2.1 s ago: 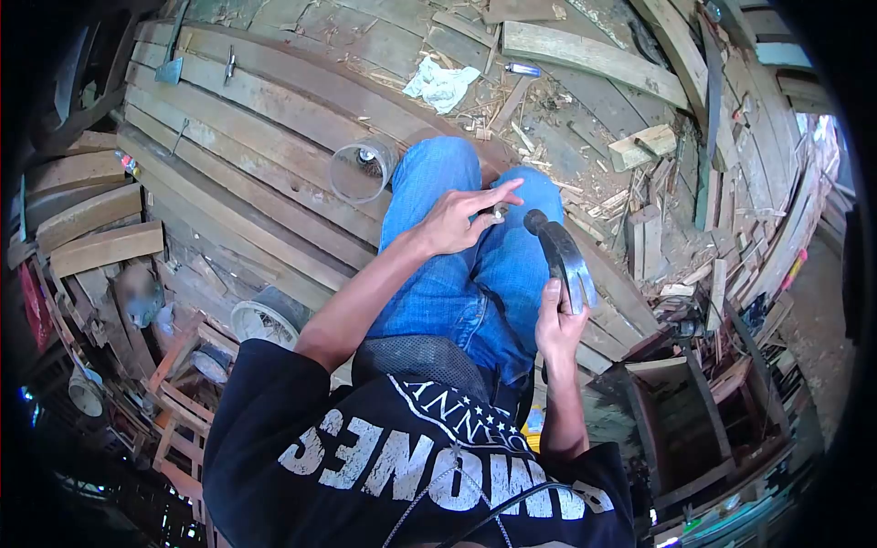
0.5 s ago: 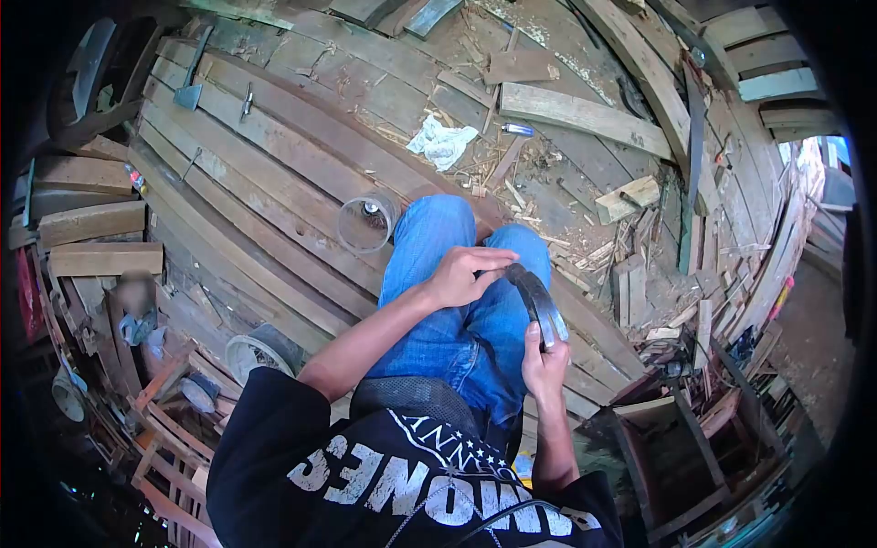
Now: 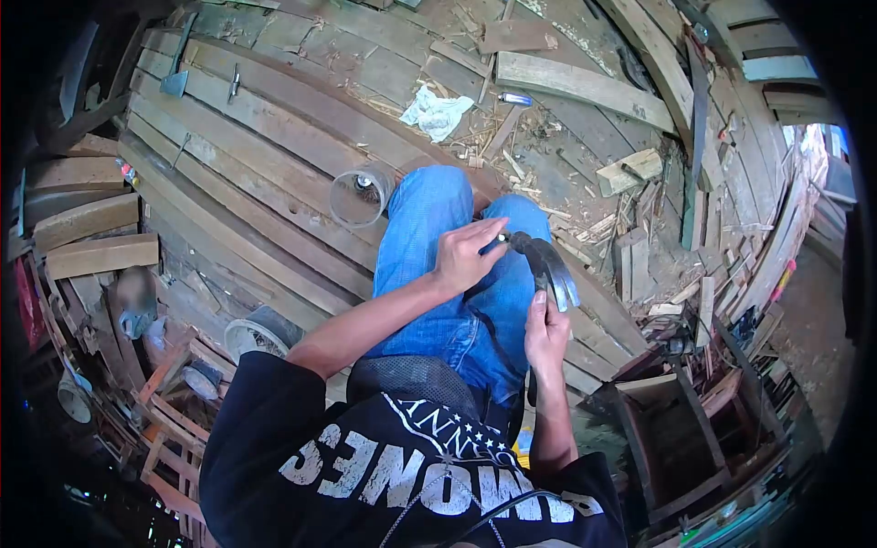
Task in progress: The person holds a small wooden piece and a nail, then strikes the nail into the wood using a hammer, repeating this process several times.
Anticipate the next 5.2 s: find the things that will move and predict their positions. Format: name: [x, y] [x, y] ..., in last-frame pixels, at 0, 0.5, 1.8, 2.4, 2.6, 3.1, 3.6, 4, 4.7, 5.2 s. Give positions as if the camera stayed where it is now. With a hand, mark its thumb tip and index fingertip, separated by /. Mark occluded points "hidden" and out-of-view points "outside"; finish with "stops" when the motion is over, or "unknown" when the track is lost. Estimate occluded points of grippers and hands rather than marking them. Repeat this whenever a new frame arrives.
steel claw hammer: [544, 267] [542, 267] [526, 261] [556, 263] [547, 264] [527, 263] [549, 264] [551, 259] [546, 255] [537, 260]
right hand: [536, 293]/[527, 319] [531, 293]/[526, 313] [522, 287]/[521, 302] [544, 290]/[536, 296] [533, 285]/[531, 289] [522, 285]/[521, 294] [538, 289]/[531, 302] [540, 285]/[532, 313] [536, 279]/[529, 313] [527, 287]/[527, 294]

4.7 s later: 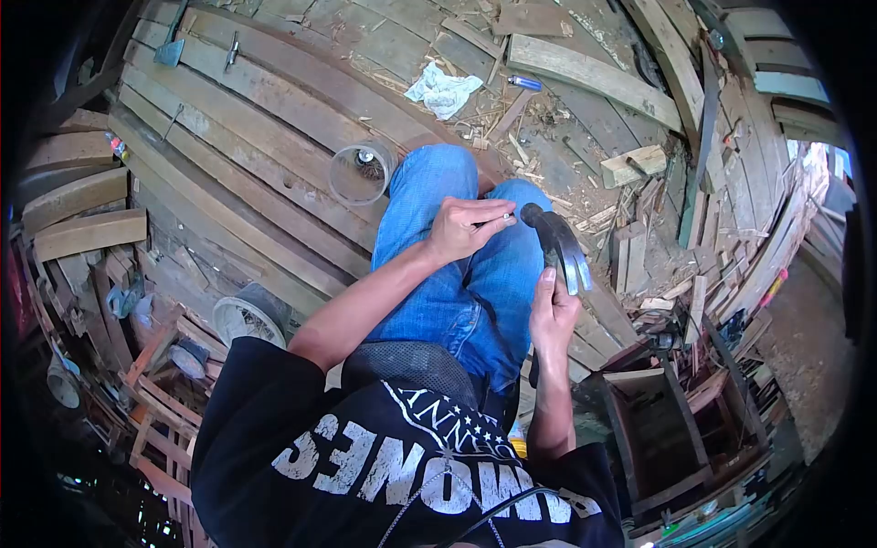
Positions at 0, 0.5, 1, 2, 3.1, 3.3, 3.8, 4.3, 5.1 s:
steel claw hammer: [556, 245] [546, 249] [554, 246] [572, 244] [569, 240] [567, 237] [554, 241] [546, 242] [537, 244]
small dark wooden piece with metal tip: [492, 221] [492, 221] [492, 219] [495, 209] [488, 188] [488, 190] [492, 215] [489, 217] [482, 220]
left hand: [510, 221]/[511, 208] [509, 224]/[513, 207] [504, 220]/[508, 205] [499, 221]/[513, 189] [495, 199]/[493, 154] [497, 201]/[497, 156] [505, 215]/[514, 201] [504, 214]/[511, 202] [496, 218]/[507, 207]
right hand: [545, 269]/[534, 303] [536, 277]/[534, 283] [544, 271]/[535, 300] [564, 269]/[550, 303] [565, 263]/[554, 299] [559, 262]/[547, 295] [546, 266]/[536, 294] [537, 271]/[535, 278] [530, 272]/[528, 291]

